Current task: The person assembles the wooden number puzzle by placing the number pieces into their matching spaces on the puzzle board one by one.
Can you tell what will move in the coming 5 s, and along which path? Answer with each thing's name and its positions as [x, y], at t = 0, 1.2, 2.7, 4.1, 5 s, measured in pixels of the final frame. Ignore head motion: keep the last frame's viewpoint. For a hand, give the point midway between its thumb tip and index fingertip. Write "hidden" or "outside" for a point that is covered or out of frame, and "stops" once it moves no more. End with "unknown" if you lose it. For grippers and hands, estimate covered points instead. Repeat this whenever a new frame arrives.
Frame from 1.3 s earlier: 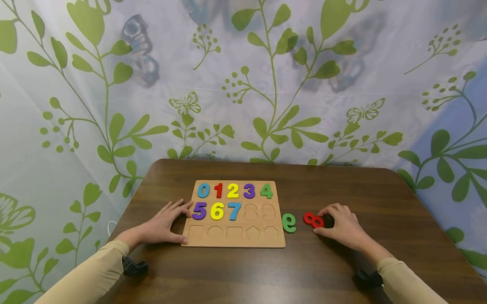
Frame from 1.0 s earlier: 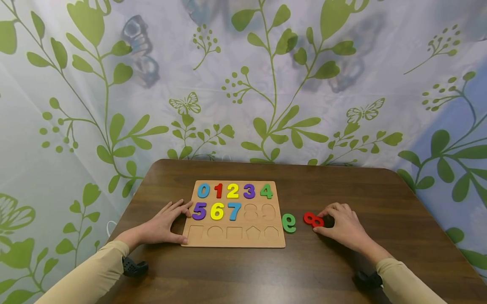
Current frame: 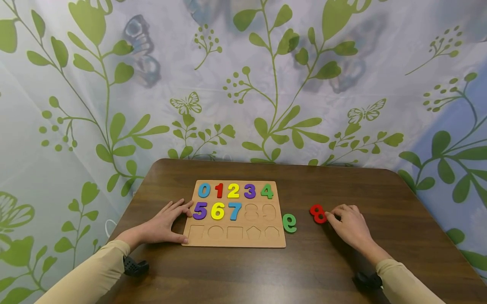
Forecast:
red wooden number 8: [318, 214] [317, 217] [317, 215] [286, 208] [252, 211]
right hand: [331, 216] [332, 219] [321, 216] [289, 210] [256, 213]

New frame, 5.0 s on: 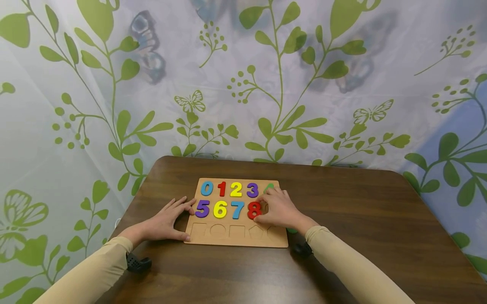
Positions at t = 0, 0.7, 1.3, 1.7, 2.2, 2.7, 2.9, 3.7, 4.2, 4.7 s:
green wooden number 9: [292, 224] [292, 224] [292, 224] [292, 224] [295, 222] [314, 218] [314, 219] [318, 210] [314, 216] [314, 216]
right hand: [259, 213] [258, 212] [289, 205] [298, 214] [298, 223] [317, 221] [317, 221] [326, 210] [327, 214] [318, 217]

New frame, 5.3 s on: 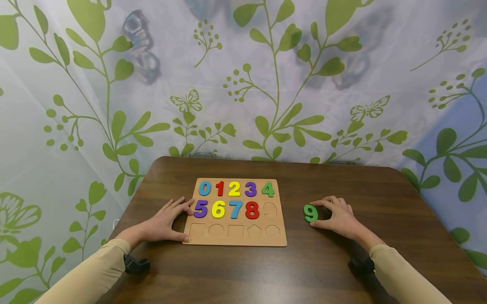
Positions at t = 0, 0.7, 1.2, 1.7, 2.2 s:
green wooden number 9: [310, 214] [311, 213] [308, 212] [283, 210] hidden
right hand: [315, 215] [315, 216] [310, 214] [286, 212] unknown

